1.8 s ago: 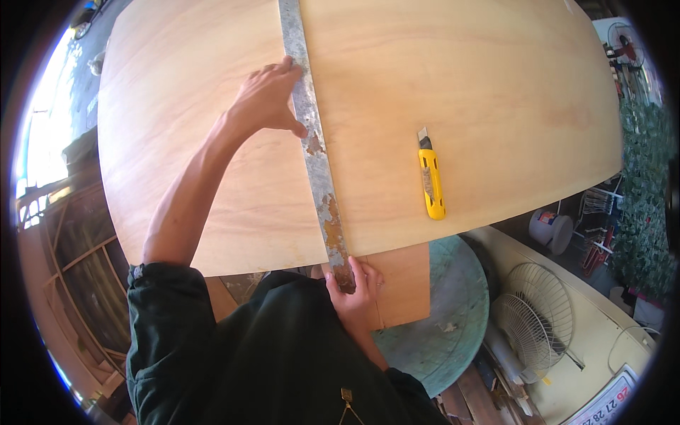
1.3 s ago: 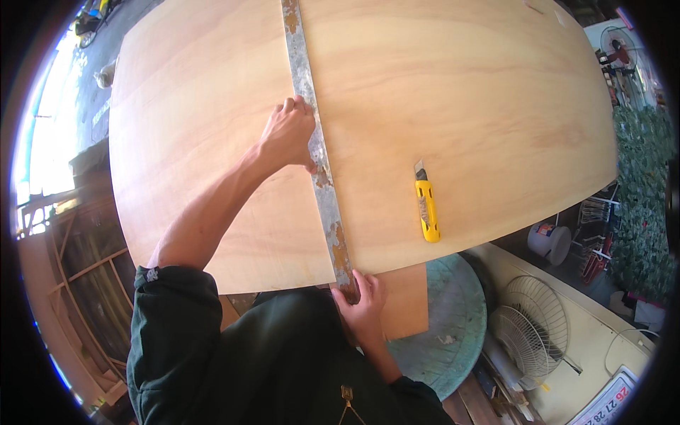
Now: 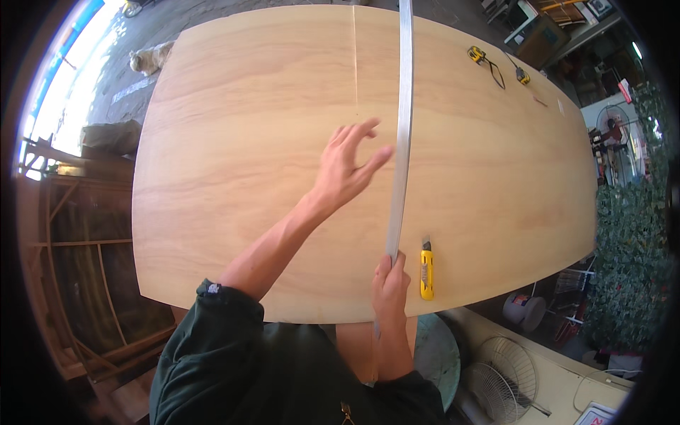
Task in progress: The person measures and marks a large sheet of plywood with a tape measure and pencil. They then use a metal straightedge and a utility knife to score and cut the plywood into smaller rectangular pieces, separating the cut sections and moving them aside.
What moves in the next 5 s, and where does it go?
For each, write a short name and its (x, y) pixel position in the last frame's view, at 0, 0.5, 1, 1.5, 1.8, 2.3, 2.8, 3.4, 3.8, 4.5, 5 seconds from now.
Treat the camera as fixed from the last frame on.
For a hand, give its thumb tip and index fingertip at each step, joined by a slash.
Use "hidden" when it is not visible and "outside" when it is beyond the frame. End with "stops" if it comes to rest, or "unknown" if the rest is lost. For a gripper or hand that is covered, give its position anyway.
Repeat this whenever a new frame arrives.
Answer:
long rusty metal straightedge: (402, 165) (384, 146) (388, 132) (380, 135) (399, 143) (403, 151) (396, 156) stops
left hand: (390, 151)/(376, 123) (187, 201)/(172, 195) (181, 216)/(166, 211) (182, 215)/(167, 209) (185, 222)/(169, 214) (164, 274)/(154, 264) (165, 279)/(164, 266) (120, 291)/(122, 294) (116, 213)/(120, 213) (144, 82)/(145, 87) (171, 26)/(173, 31)
right hand: (384, 256)/(386, 254) (377, 225)/(377, 231) (377, 193)/(373, 200) (368, 193)/(366, 199) (378, 244)/(382, 246) (371, 294)/(388, 291) (281, 275)/(298, 271) (191, 249)/(203, 232) (197, 253)/(212, 239) (210, 47)/(217, 48) (177, 37)/(180, 40)

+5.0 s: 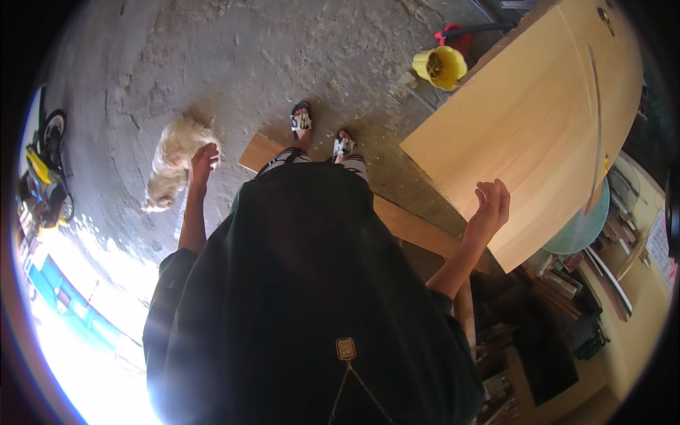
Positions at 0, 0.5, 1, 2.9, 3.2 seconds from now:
large plywood sheet: (568, 106) (568, 106) (568, 106) (559, 98) (559, 95)
left hand: (213, 147)/(214, 145) (314, 44)/(309, 41) outside (554, 5)/(551, 1) (568, 1)/outside
right hand: (496, 186)/(495, 181) (463, 192)/(462, 188) (501, 44)/(489, 35) (514, 46)/(507, 36) (507, 44)/(500, 33)

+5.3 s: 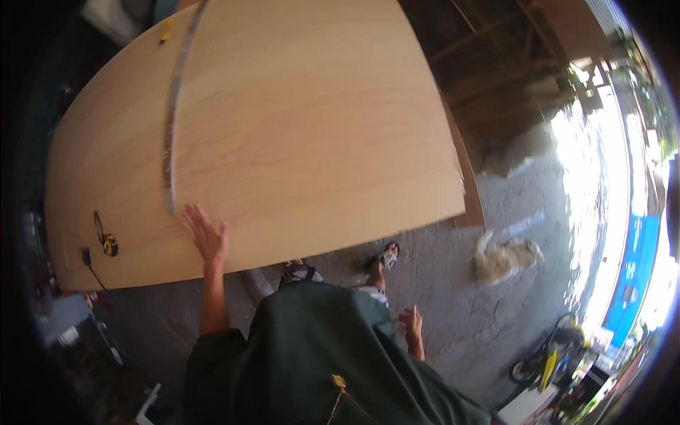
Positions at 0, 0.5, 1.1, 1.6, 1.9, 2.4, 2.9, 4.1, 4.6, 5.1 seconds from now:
long rusty metal straightedge: (178, 72) (178, 72) (178, 72) (178, 72) (178, 72) (178, 72) (173, 77) (224, 92) (223, 85) (227, 81)
left hand: (222, 222)/(192, 202) (315, 207)/(273, 202) (326, 207)/(290, 209) (334, 31)/(309, 39) (332, 32)/(316, 41) (353, 11)/(350, 23) outside (195, 92)/(207, 106) (193, 90)/(204, 103) (193, 89)/(203, 101)
right hand: (414, 299)/(404, 303) (491, 231)/(483, 234) (528, 154)/(514, 150) (455, 36)/(453, 36) outside outside outside/(199, 1) outside/(208, 6) stops

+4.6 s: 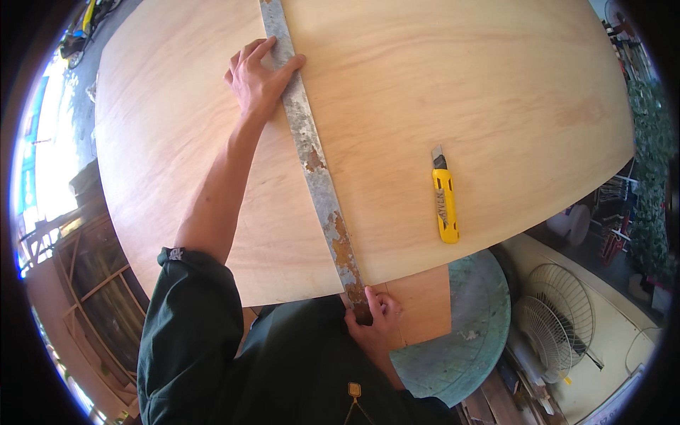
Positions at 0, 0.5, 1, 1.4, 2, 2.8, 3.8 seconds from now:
long rusty metal straightedge: (301, 117) (301, 129) (300, 127) (300, 127) (300, 126) (296, 121) (308, 132)
yellow utility knife: (444, 199) (444, 199) (444, 199) (444, 199) (444, 199) (444, 199) (388, 126)
left hand: (301, 61)/(272, 41) (298, 57)/(270, 40) (298, 59)/(270, 40) (299, 58)/(271, 40) (298, 62)/(265, 47) (301, 62)/(270, 41) (299, 157)/(284, 113)
right hand: (351, 310)/(367, 289) (353, 312)/(370, 290) (354, 313)/(369, 290) (354, 312)/(369, 289) (354, 311)/(369, 288) (353, 312)/(368, 290) (385, 128)/(395, 102)

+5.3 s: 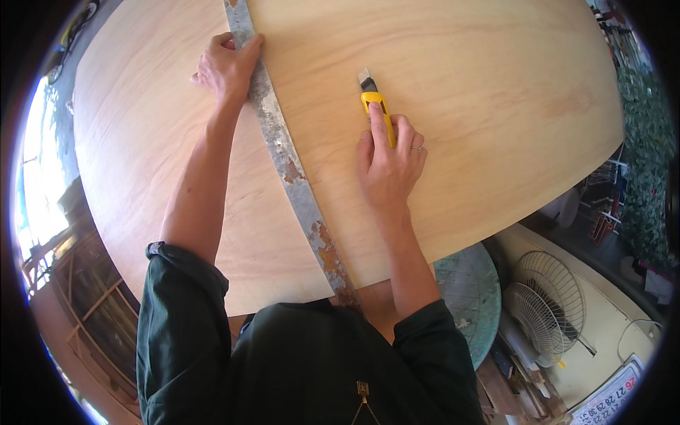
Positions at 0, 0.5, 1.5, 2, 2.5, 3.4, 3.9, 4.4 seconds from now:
long rusty metal straightedge: (268, 112) (269, 118) (281, 150) (281, 152) (278, 144) (271, 122) (272, 105) (275, 99)
yellow utility knife: (376, 113) (377, 119) (383, 126) (383, 126) (383, 126) (383, 126) (383, 126) (348, 75)
left hand: (262, 40)/(230, 39) (262, 41)/(231, 39) (263, 44)/(237, 37) (261, 46)/(233, 38) (264, 48)/(234, 42) (267, 56)/(232, 41) (283, 177)/(265, 126) (287, 172)/(267, 137)
right hand: (372, 134)/(376, 106) (371, 132)/(378, 105) (338, 299)/(358, 290) (339, 299)/(358, 290) (338, 300)/(357, 291) (339, 302)/(355, 293) (350, 284)/(377, 267) (339, 92)/(348, 66)

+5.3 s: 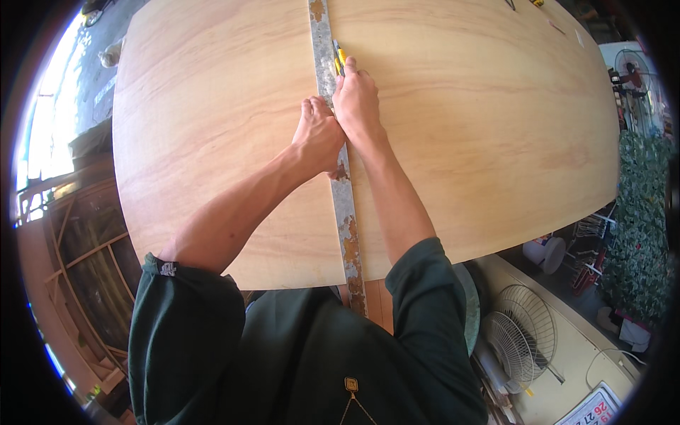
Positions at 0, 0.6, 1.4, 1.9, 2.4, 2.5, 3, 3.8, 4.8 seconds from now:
long rusty metal straightedge: (333, 115) (335, 121) (338, 139) (339, 144) (336, 122) (334, 121) (334, 120) (335, 123) (338, 139)
yellow utility knife: (342, 64) (343, 73) (367, 241) (372, 317) (364, 107) (346, 74) (343, 65) (343, 72) (369, 294)
left hand: (326, 173)/(328, 134) (327, 173)/(334, 121) (327, 168)/(322, 120) (331, 174)/(320, 126) (330, 174)/(320, 127) (329, 173)/(321, 122) (329, 173)/(322, 121) (328, 174)/(331, 117) (330, 167)/(316, 116)
right hand: (341, 78)/(353, 61) (342, 83)/(349, 72) (365, 262)/(374, 237) (371, 333)/(380, 312) (362, 125)/(376, 105) (346, 89)/(358, 70) (343, 76)/(353, 58) (341, 87)/(350, 69) (365, 314)/(374, 292)

